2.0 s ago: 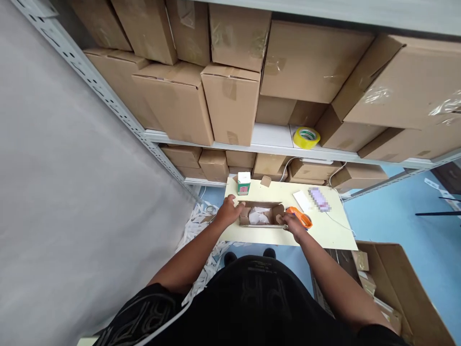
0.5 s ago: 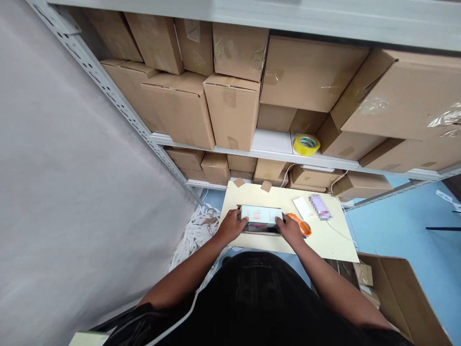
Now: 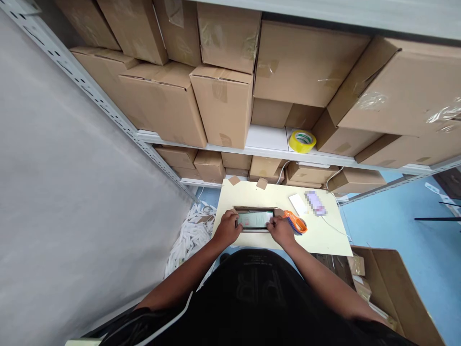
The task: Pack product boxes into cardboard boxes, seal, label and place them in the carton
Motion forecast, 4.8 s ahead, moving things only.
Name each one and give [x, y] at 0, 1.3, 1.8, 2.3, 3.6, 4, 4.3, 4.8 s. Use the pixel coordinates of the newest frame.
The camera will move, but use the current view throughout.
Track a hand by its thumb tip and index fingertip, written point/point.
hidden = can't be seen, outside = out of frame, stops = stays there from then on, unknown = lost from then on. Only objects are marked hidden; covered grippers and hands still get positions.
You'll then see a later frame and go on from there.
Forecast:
small brown cardboard shipping box: [254, 220] [254, 218] [257, 218] [259, 214] [251, 221] [255, 220] [250, 234] outside
green and white product box: [254, 220] [254, 218] [259, 217] [264, 214] [249, 224] [253, 224] [249, 238] outside
left hand: [240, 225]/[241, 220] [236, 225]/[237, 219] [250, 224]/[253, 218] [253, 224]/[258, 214] [231, 227]/[231, 217] [234, 229]/[231, 224] [226, 260]/[226, 248] outside
right hand: [269, 222]/[272, 226] [271, 218]/[273, 218] [271, 217]/[271, 217] [268, 214]/[273, 213] [270, 224]/[272, 223] [274, 220]/[275, 224] [269, 223]/[271, 227] [222, 318]/[229, 313]

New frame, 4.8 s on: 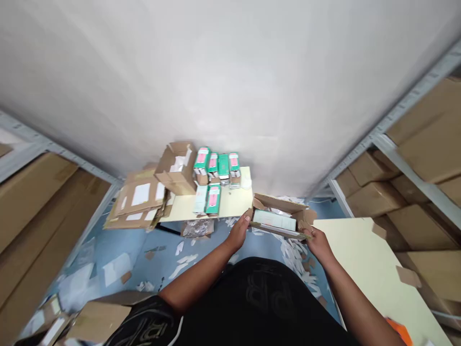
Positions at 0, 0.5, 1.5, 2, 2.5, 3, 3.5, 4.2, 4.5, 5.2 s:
small brown cardboard shipping box: [279, 218] [219, 197] [183, 183] [175, 184] [180, 180] [268, 222] [359, 259] [401, 261] [426, 268] [400, 264]
green and white product box: [274, 221] [221, 203] [188, 191] [182, 193] [187, 189] [265, 227] [341, 257] [382, 260] [388, 263] [388, 263]
handful of white paper filler: hidden hidden [175, 164] [157, 174] [183, 185] [264, 220] [342, 248] [384, 255] [394, 260] [394, 260]
left hand: [247, 216]/[252, 209] [175, 198]/[189, 200] [181, 170]/[181, 166] [154, 177]/[166, 171] [168, 174]/[173, 165] [255, 206]/[259, 202] [329, 230]/[337, 228] [380, 236]/[375, 235] outside [378, 240]/[375, 235]
right hand: [303, 230]/[301, 236] [246, 202]/[247, 208] [210, 191]/[211, 198] [201, 192]/[201, 198] [216, 204]/[215, 210] [282, 249]/[280, 255] [364, 294]/[355, 292] [401, 300]/[393, 296] [406, 323]/[395, 316] [408, 297]/[400, 300]

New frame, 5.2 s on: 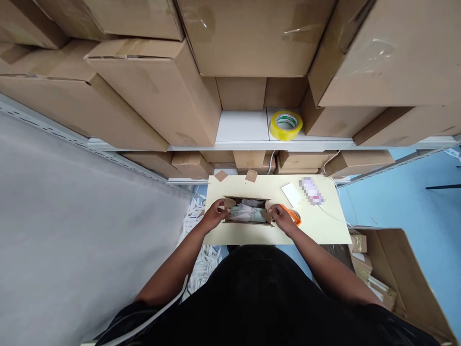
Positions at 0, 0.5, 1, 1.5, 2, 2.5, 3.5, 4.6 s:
small brown cardboard shipping box: [247, 210] [248, 211] [247, 212] [247, 209] [246, 212] [237, 215] [241, 213] [243, 212]
orange and blue tape dispenser: [291, 215] [291, 215] [286, 215] [285, 214] [267, 214] [244, 212] stops
left hand: [229, 210]/[227, 201] [227, 214]/[229, 202] [230, 214]/[231, 209] [230, 211]/[232, 206] [236, 211]/[239, 209] [225, 208]/[232, 210] [232, 210]/[234, 212] [223, 211]/[222, 201]
right hand: [269, 210]/[271, 213] [266, 208]/[270, 208] [290, 221]/[290, 218] [286, 221]/[288, 220] [275, 216]/[275, 220] [249, 207]/[253, 215] [247, 206]/[252, 214] [249, 206]/[257, 208]

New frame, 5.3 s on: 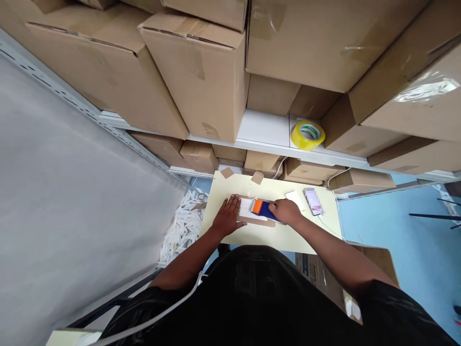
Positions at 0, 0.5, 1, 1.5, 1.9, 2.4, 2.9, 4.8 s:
orange and blue tape dispenser: [264, 209] [298, 219] [291, 232] [289, 223] [296, 227] [290, 222] [291, 229] [267, 246]
left hand: [247, 223]/[241, 199] [247, 221]/[241, 198] [246, 223]/[241, 199] [236, 204]/[234, 201] [236, 216]/[236, 207] [229, 226]/[229, 209] [261, 221]/[262, 219] [226, 235]/[238, 217]
right hand: [271, 205]/[276, 211] [303, 215]/[309, 221] [290, 221]/[295, 228] [288, 228]/[292, 228] [274, 219]/[272, 216] [282, 231]/[286, 223] [290, 236]/[291, 235] [272, 235]/[262, 237]

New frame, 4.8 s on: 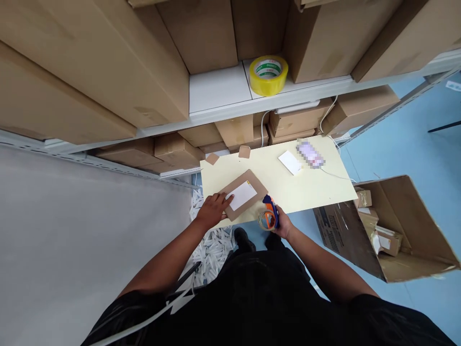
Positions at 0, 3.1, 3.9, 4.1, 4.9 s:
small brown cardboard shipping box: [241, 194] [226, 201] stops
orange and blue tape dispenser: [269, 213] [259, 197] [253, 233] [253, 236] [261, 129]
left hand: [226, 217]/[232, 197] [246, 219]/[244, 200] [250, 213]/[247, 196] [249, 212]/[247, 196] [218, 216]/[209, 202]
right hand: [275, 202]/[265, 207] [264, 186]/[260, 194] [245, 216]/[248, 219] [246, 222]/[252, 228] [271, 125]/[271, 138]

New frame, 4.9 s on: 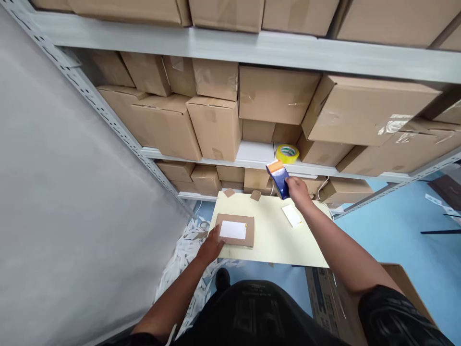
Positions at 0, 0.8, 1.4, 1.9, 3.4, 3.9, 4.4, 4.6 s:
small brown cardboard shipping box: [235, 231] [233, 230] [242, 228] [240, 227] [249, 225] stops
orange and blue tape dispenser: [279, 179] [258, 149] stops
white shipping label: [292, 215] [292, 215] [292, 215] [292, 215] [289, 211] [289, 206] [275, 201] [262, 193]
left hand: [223, 240]/[219, 225] [217, 243]/[218, 231] [223, 233]/[225, 227] [225, 231]/[226, 223] [293, 222]/[293, 223] [287, 203]/[286, 202] [273, 197]/[272, 200] [264, 192]/[263, 195]
right hand: [286, 178]/[284, 185] [260, 206]/[259, 209] [267, 231]/[261, 238] [264, 225]/[261, 235] [313, 246]/[311, 251] [301, 219]/[298, 219] [290, 210]/[290, 202] [291, 209]/[293, 202]

